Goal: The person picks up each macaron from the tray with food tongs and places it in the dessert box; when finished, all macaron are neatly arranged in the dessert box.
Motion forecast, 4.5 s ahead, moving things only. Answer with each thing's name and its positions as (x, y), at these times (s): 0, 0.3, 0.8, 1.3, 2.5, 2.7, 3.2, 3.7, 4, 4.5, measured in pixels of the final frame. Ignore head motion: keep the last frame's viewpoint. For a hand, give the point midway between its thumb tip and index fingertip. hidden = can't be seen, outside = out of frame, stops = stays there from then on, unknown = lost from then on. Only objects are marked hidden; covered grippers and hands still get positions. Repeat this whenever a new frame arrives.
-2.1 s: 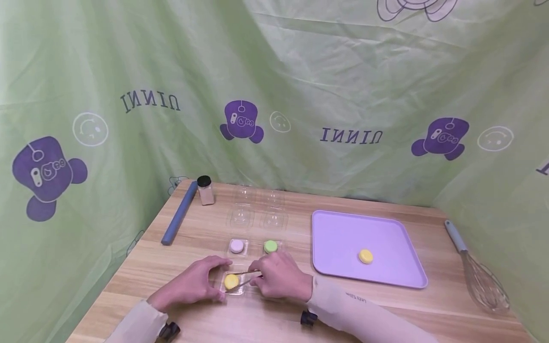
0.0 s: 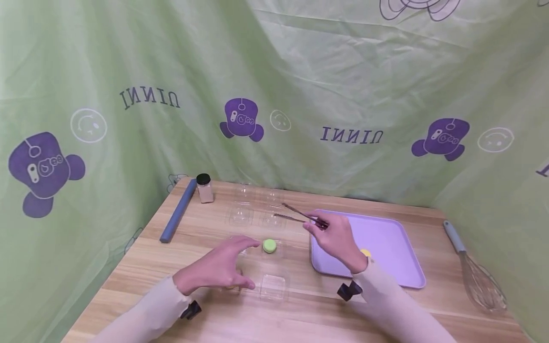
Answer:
metal food tongs: (304, 218) (324, 213) (354, 220) (367, 229) (381, 257) (382, 260) (381, 262) (380, 262) (382, 260) (392, 243)
yellow macaron: (365, 253) (365, 253) (365, 253) (365, 253) (365, 253) (365, 253) (364, 255) (364, 254) (366, 252) (375, 230)
left hand: (257, 266) (264, 274) (267, 281) (267, 283) (267, 286) unknown
right hand: (305, 221) (327, 218) (358, 225) (373, 235) (386, 262) (388, 265) (386, 270) (387, 270) (390, 267) (397, 249)

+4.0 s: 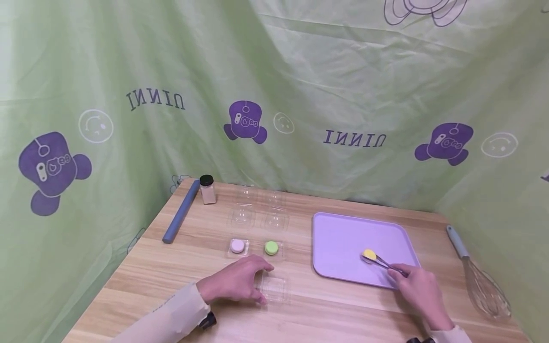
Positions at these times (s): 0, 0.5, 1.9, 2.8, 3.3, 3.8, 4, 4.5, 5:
metal food tongs: (384, 264) (395, 246) (341, 228) (304, 265) (297, 278) (293, 283) stops
yellow macaron: (369, 255) (377, 234) (321, 216) (281, 261) (276, 277) (274, 285) stops
right hand: (392, 271) (400, 253) (347, 234) (308, 270) (300, 283) stops

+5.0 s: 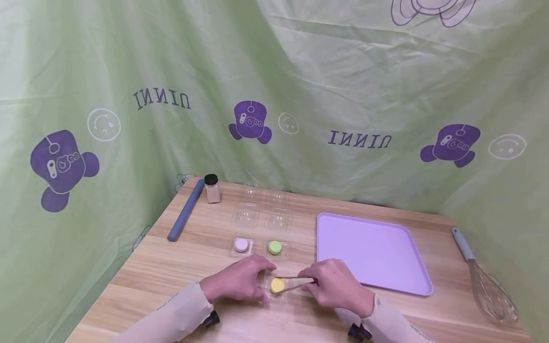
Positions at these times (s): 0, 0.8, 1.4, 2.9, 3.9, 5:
metal food tongs: (296, 281) (316, 244) (350, 216) (432, 244) (432, 250) hidden
left hand: (271, 287) (271, 288) (273, 283) (250, 250) (242, 208) (237, 186)
right hand: (300, 285) (319, 249) (351, 221) (442, 240) (441, 248) (433, 215)

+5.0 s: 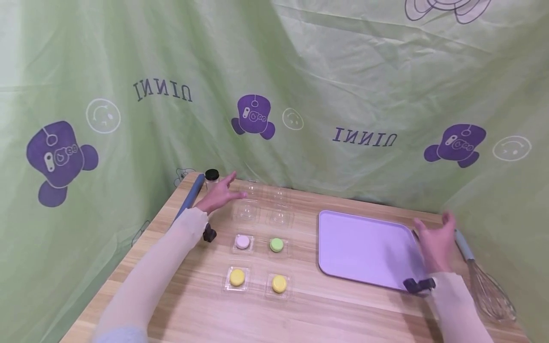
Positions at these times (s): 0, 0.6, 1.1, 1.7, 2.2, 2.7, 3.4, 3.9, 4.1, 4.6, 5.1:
clear plastic box lid: (251, 190) (251, 190) (251, 190) (251, 190) (251, 190) (250, 188) (252, 179) (254, 174) (257, 173) (263, 184) (260, 187)
left hand: (239, 183) (240, 179) (242, 179) (242, 183) (244, 186) (245, 188) (247, 174) (245, 160) (245, 161) (260, 171) (253, 180)
right hand: (436, 215) (323, 164) (279, 169) (260, 181) (258, 184) (257, 185) (259, 175) (261, 170) (264, 168) (263, 182) (264, 185)

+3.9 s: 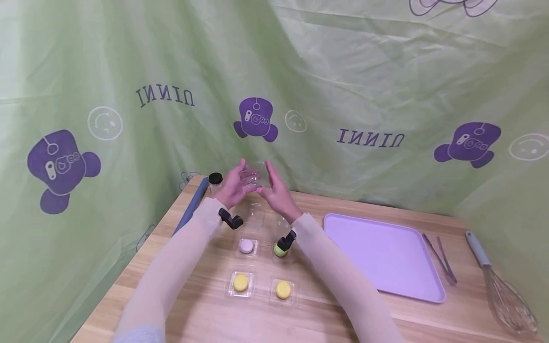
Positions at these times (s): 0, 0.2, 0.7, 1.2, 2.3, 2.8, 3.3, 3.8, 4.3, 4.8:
clear plastic box lid: (256, 177) (259, 177) (265, 188) (262, 190) (248, 236) (246, 243) stops
left hand: (247, 164) (247, 165) (262, 175) (255, 184) (242, 239) (241, 242) (239, 244) (240, 246) (240, 245) (240, 236)
right hand: (263, 173) (266, 171) (265, 186) (266, 189) (253, 240) (251, 244) (250, 247) (252, 251) (254, 253) (253, 229)

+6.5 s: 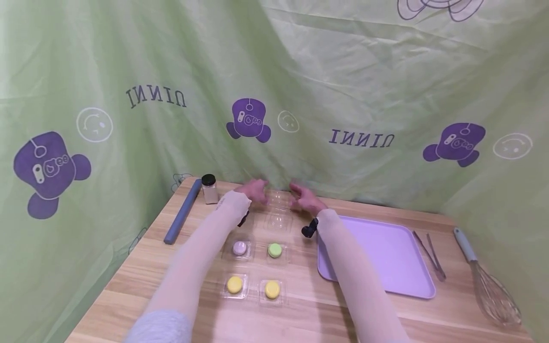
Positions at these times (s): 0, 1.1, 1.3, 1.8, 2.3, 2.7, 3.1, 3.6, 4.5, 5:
clear plastic box lid: (279, 199) (279, 200) (281, 197) (286, 182) (279, 189) (274, 201) (271, 204) (269, 186) (287, 221) (283, 234)
left hand: (268, 193) (271, 196) (272, 193) (279, 179) (271, 179) (274, 196) (272, 201) (264, 188) (282, 223) (278, 236)
right hand: (290, 194) (286, 196) (287, 193) (291, 182) (294, 188) (291, 202) (288, 201) (298, 186) (291, 221) (287, 237)

